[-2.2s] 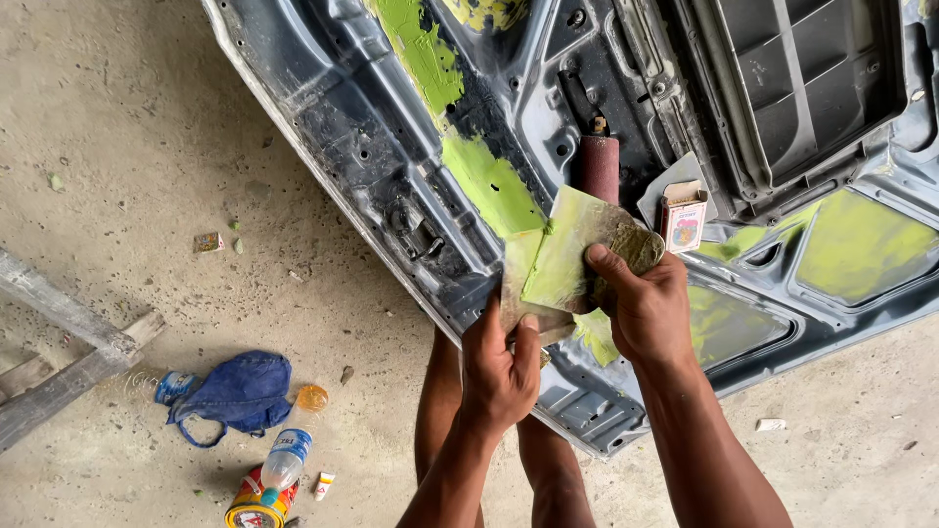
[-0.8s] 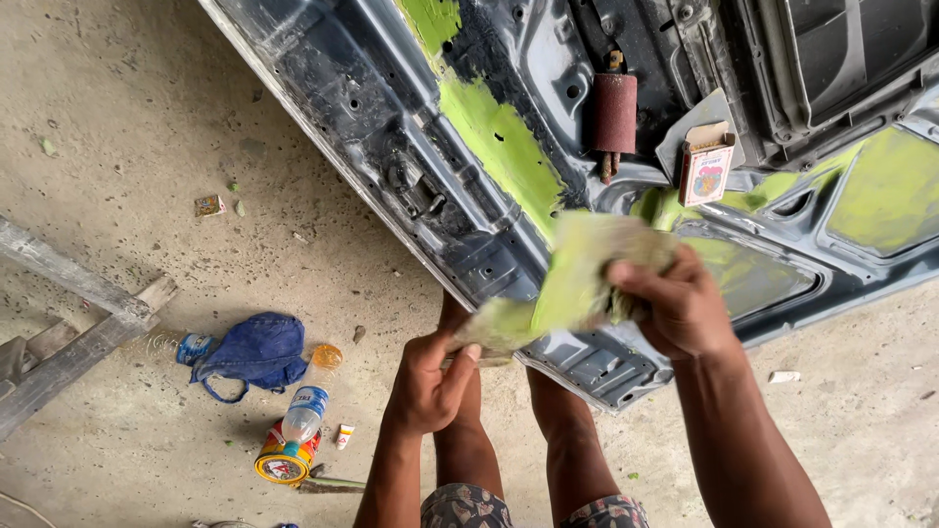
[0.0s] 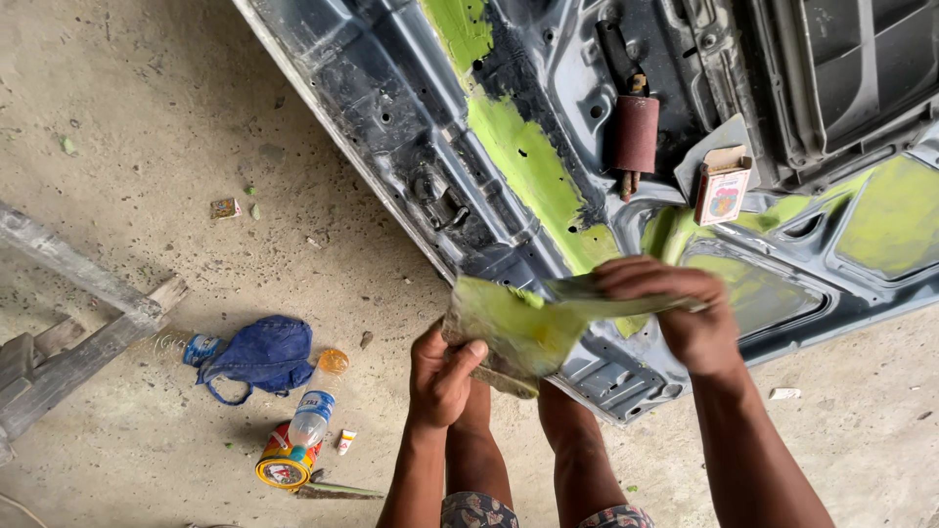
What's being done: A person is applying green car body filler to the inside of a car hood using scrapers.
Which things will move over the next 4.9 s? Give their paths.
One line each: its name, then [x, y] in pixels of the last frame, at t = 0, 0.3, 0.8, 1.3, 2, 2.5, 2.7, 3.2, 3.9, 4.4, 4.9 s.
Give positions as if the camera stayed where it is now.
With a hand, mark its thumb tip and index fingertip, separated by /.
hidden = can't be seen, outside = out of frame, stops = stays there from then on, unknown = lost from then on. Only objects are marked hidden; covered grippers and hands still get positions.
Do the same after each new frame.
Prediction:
wide metal scraper smeared with green filler: [511, 334] [434, 339] [486, 294] [491, 281] stops
scraper with a thick filler-crusted grip: [616, 299] [545, 284] [514, 253] stops
patterned playing card used as a spreader: hidden [555, 333] [555, 333] [547, 329] [613, 343] [622, 347] [625, 352] [622, 219] [504, 57] outside outside
left hand: [483, 353]/[490, 333] [421, 368]/[411, 336] [477, 319]/[477, 311] [484, 312]/[444, 284] [559, 349]/[557, 324] [550, 312]/[545, 321] [544, 314]/[542, 322] [593, 392]/[571, 408] [597, 362]/[576, 383] [592, 351]/[565, 372] [594, 350]/[574, 373]
right hand: [641, 303]/[615, 304] [567, 313]/[567, 305] [561, 318]/[563, 313] [550, 342]/[569, 334] [613, 355]/[617, 350] [622, 359]/[632, 351] [623, 363]/[633, 356] [627, 223]/[630, 216] outside outside outside

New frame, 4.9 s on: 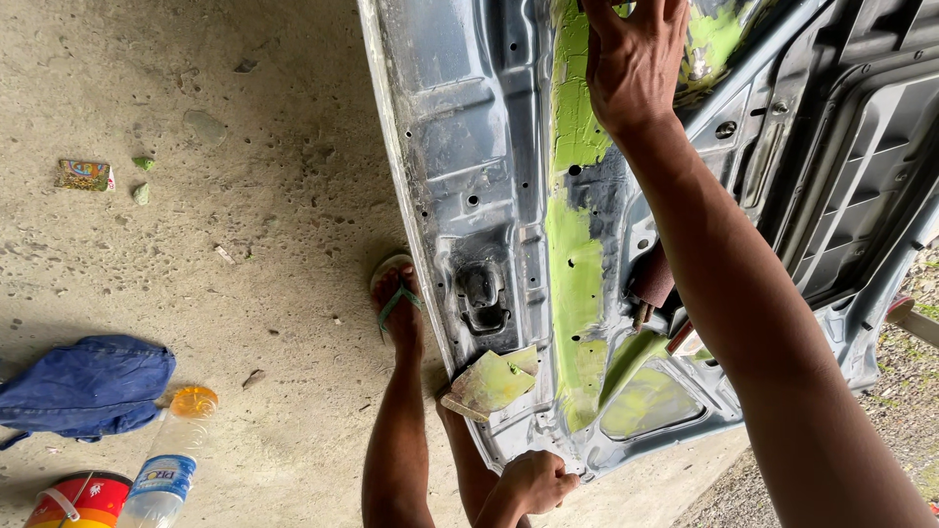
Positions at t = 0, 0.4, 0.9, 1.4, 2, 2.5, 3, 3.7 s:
patterned playing card used as a spreader: [616, 6] [613, 21] [606, 39] [594, 61] [582, 89] [578, 123] [583, 157] hidden
right hand: [622, 19]/outside [610, 31]/outside [602, 62]/[574, 17] [593, 76]/[571, 55] [580, 108]/[558, 84] [582, 145]/[556, 120] [576, 172]/[561, 152] [615, 35]/[602, 47]

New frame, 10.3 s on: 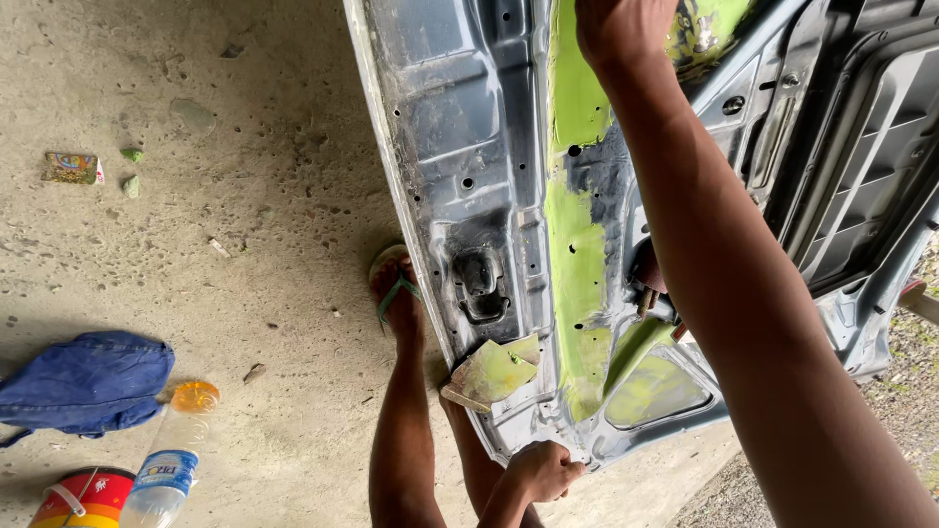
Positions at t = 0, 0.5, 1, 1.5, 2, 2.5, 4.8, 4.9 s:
patterned playing card used as a spreader: hidden hidden hidden [591, 34] [580, 56] [576, 99] hidden hidden

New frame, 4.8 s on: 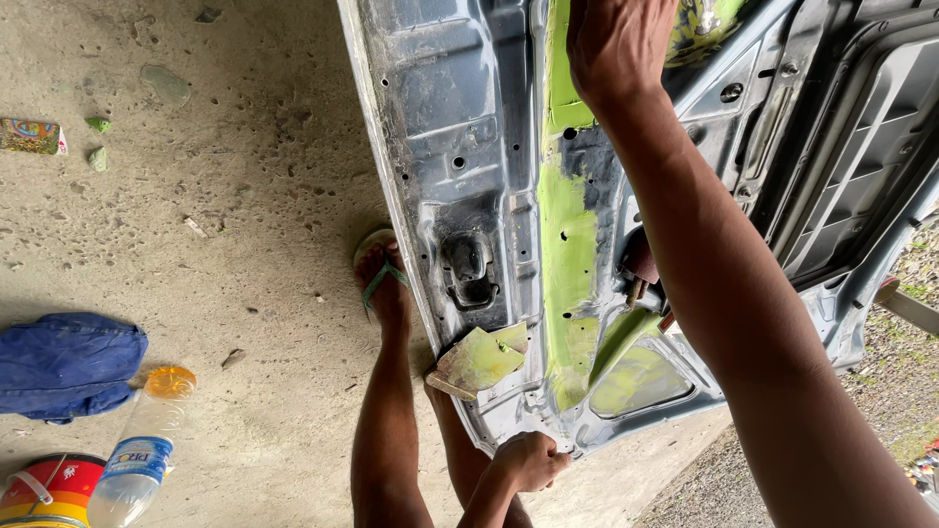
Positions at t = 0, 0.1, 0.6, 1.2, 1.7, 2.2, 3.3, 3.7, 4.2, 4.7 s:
wide metal scraper smeared with green filler: [475, 362] [475, 362] [475, 362] [475, 362] [475, 362] [475, 362] [467, 352] [600, 507] outside [625, 470]
patterned playing card used as a spreader: hidden hidden [599, 19] [590, 55] [588, 99] [587, 126] [643, 448] [716, 429] outside [784, 453]
left hand: [573, 466]/[551, 484] [575, 466]/[553, 485] [578, 465]/[555, 486] [571, 466]/[548, 484] [572, 467]/[549, 487] [571, 468]/[547, 488] [465, 386]/[436, 373] outside/[582, 509] outside [620, 514]/[574, 458]
right hand: outside/[596, 4] [605, 4]/outside [595, 33]/outside [580, 73]/[566, 47] [585, 120]/[564, 92] [576, 145]/[563, 122] [652, 458]/[646, 449] [733, 453]/[738, 421] outside [800, 476]/[795, 455]

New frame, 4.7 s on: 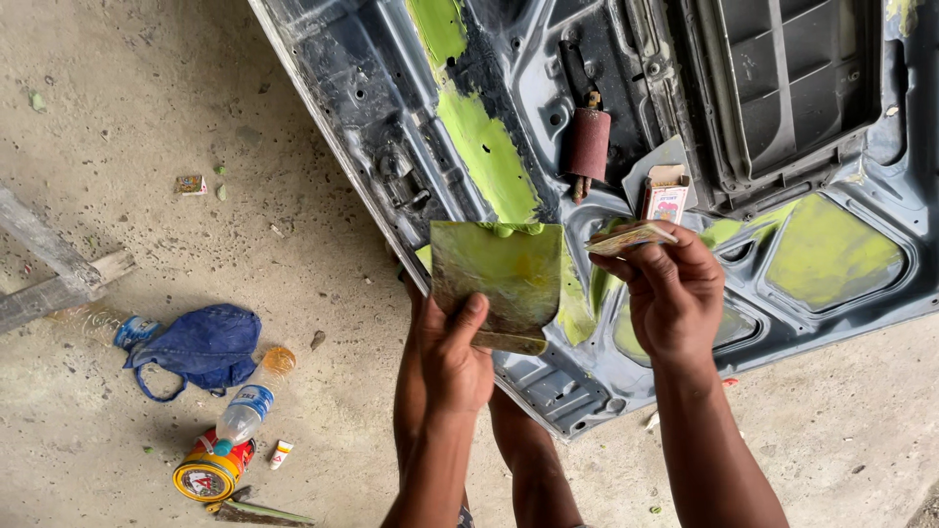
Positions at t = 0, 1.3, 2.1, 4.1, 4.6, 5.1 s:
wide metal scraper smeared with green filler: [496, 283] [346, 264] [365, 278] [389, 188] [394, 189] [412, 205]
patterned playing card used as a spreader: [631, 239] hidden outside outside hidden hidden
left hand: [485, 310]/[445, 272] [317, 260]/[307, 245] [339, 274]/[332, 259] [322, 161]/[306, 147] [327, 160]/[302, 149] [352, 185]/[341, 170]
right hand: [652, 256]/[646, 240] outside outside outside outside unknown

